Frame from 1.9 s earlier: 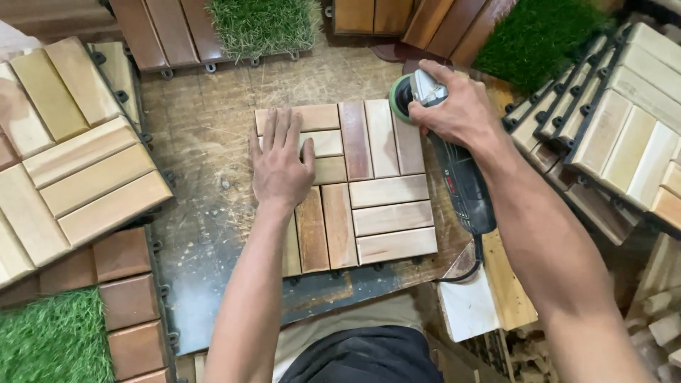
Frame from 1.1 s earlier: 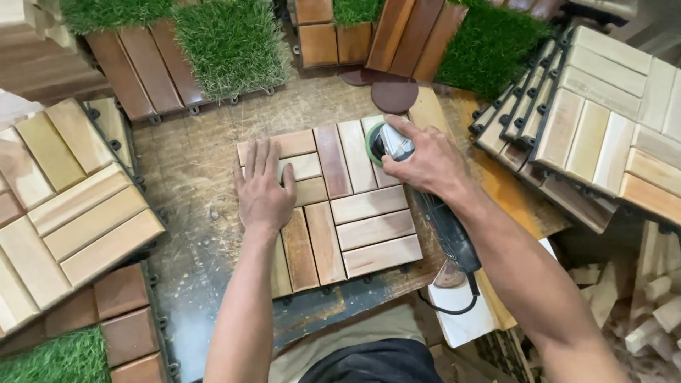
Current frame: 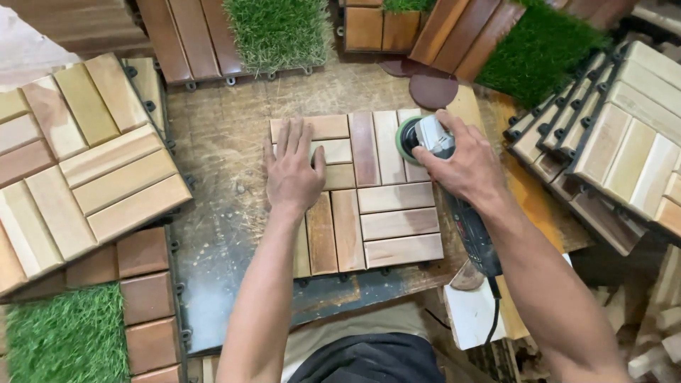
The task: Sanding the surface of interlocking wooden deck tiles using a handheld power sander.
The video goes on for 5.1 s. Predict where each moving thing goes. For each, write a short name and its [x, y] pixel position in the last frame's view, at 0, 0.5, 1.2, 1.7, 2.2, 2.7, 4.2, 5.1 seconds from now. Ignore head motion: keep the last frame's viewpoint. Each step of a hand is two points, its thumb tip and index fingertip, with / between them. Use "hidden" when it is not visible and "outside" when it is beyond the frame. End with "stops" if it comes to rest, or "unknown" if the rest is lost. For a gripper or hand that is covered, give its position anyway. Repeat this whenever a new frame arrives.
handheld power sander with green pad: [454, 194] [405, 170] [339, 160] [330, 170] [339, 189] [342, 184] [346, 166] [335, 201]
left hand: [323, 150]/[311, 125] [311, 147]/[290, 125] [255, 141]/[245, 125] [249, 143]/[241, 123] [242, 146]/[234, 124] [244, 144]/[236, 123] [299, 198]/[263, 175] [313, 244]/[274, 221]
right hand: [415, 153]/[439, 117] [362, 131]/[376, 94] [284, 126]/[293, 87] [273, 141]/[281, 102] [281, 157]/[285, 120] [287, 153]/[291, 117] [290, 117]/[307, 85] [280, 164]/[288, 129]

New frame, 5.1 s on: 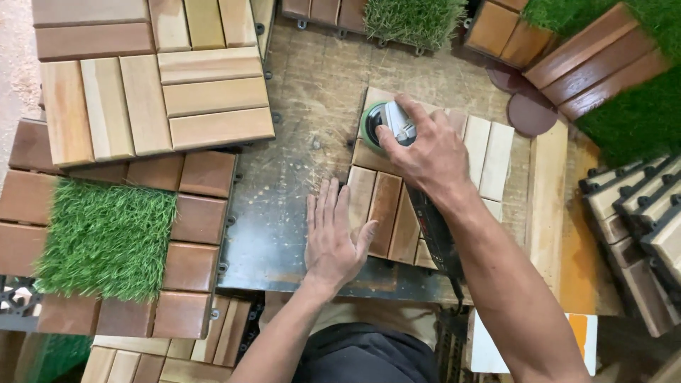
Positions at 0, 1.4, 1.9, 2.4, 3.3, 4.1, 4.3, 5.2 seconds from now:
handheld power sander with green pad: [420, 188] [459, 220] [424, 209] [412, 219] [406, 264] [398, 283] [400, 286] [435, 269]
left hand: [379, 223]/[347, 187] [382, 224]/[349, 187] [379, 220]/[346, 186] [358, 225]/[328, 185] [312, 249]/[303, 195] [299, 257]/[300, 196] [298, 259]/[300, 197] [349, 239]/[337, 194]
right hand: [381, 133]/[398, 101] [429, 165]/[448, 137] [389, 157]/[405, 124] [368, 173]/[381, 135] [361, 235]/[365, 190] [353, 263]/[355, 217] [357, 268]/[359, 221] [399, 241]/[406, 198]

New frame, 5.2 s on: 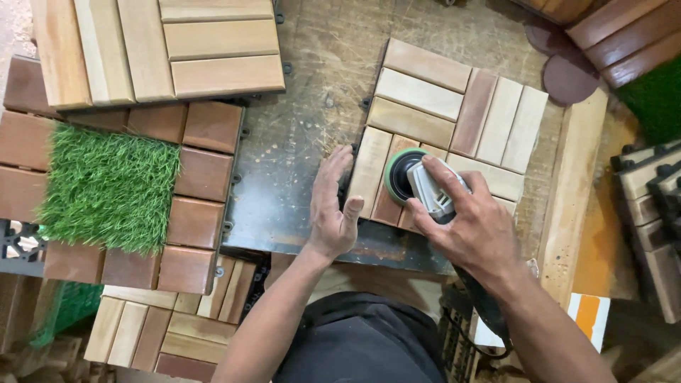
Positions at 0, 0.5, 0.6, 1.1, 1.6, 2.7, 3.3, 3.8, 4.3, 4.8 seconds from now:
handheld power sander with green pad: [451, 238] [451, 209] [447, 200] [460, 190] [442, 257] [485, 254] [493, 203] [473, 213] [465, 243] [467, 268]
left hand: [362, 201]/[351, 153] [365, 202]/[354, 154] [365, 202]/[354, 154] [378, 185]/[365, 144] [366, 110]/[372, 84] [386, 125]/[377, 95] stops
right hand: [414, 207]/[426, 161] [412, 170]/[428, 126] [411, 160]/[428, 116] [428, 140]/[442, 104] [399, 225]/[407, 182] [447, 222]/[468, 169] [462, 156]/[487, 112] [436, 176]/[457, 126] [427, 217]/[446, 163] [426, 247]/[443, 192]

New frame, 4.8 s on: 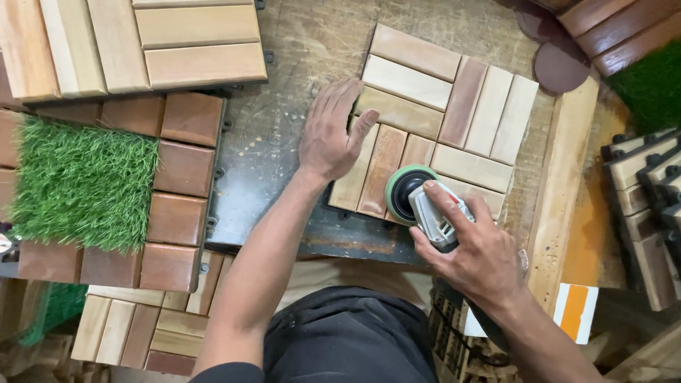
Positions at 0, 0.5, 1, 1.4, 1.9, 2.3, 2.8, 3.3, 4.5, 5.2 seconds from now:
handheld power sander with green pad: [454, 261] [463, 203] [455, 214] [451, 257] [512, 230] [523, 230] [477, 218] [527, 253] [510, 280] [456, 296]
right hand: [413, 240]/[430, 183] [424, 171]/[446, 116] [416, 183]/[438, 129] [410, 235]/[430, 176] [487, 184]/[517, 142] [506, 174]/[541, 143] [451, 169]/[481, 131] [510, 197]/[548, 168] [489, 236]/[527, 204] [429, 263]/[466, 220]

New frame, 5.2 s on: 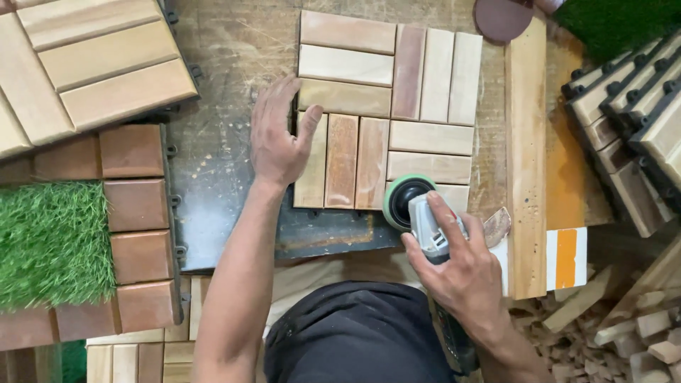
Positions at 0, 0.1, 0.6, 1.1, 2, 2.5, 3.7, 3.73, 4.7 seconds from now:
handheld power sander with green pad: [437, 273] [436, 269] [505, 255] [506, 226] [474, 183] [499, 209] [471, 199] [472, 199] [483, 198]
right hand: [407, 245]/[433, 195] [408, 237]/[435, 187] [483, 211]/[515, 173] [486, 175]/[517, 141] [445, 128]/[474, 87] [478, 153]/[509, 119] [441, 150]/[470, 105] [443, 150]/[472, 105] [458, 147]/[490, 104]

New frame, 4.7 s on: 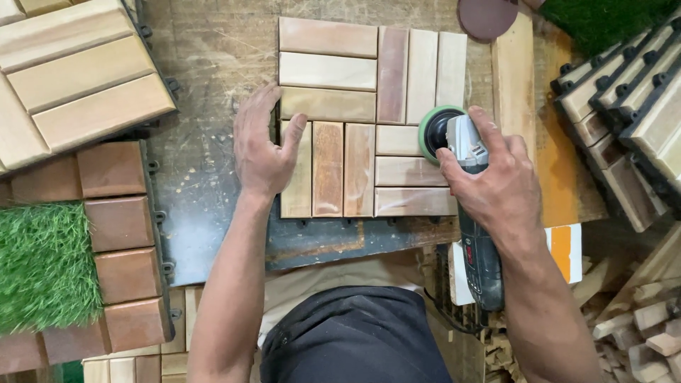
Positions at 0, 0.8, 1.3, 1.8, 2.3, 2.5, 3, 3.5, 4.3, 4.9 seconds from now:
handheld power sander with green pad: [471, 203] [479, 203] [479, 202] [481, 203] [482, 202] [482, 203] [486, 201] [491, 204] [449, 198] [468, 201]
left hand: [301, 118]/[281, 89] [301, 117]/[280, 89] [300, 118]/[279, 89] [301, 117]/[279, 89] [300, 118]/[279, 89] [300, 118]/[279, 89] [299, 117]/[278, 90] [299, 117]/[278, 90] [299, 118]/[279, 90] [315, 116]/[278, 86]
right hand: [443, 152]/[475, 107] [452, 152]/[484, 108] [452, 152]/[485, 108] [454, 152]/[487, 109] [456, 153]/[489, 110] [456, 152]/[489, 110] [462, 150]/[494, 110] [467, 152]/[500, 113] [414, 150]/[444, 102] [438, 153]/[466, 107]

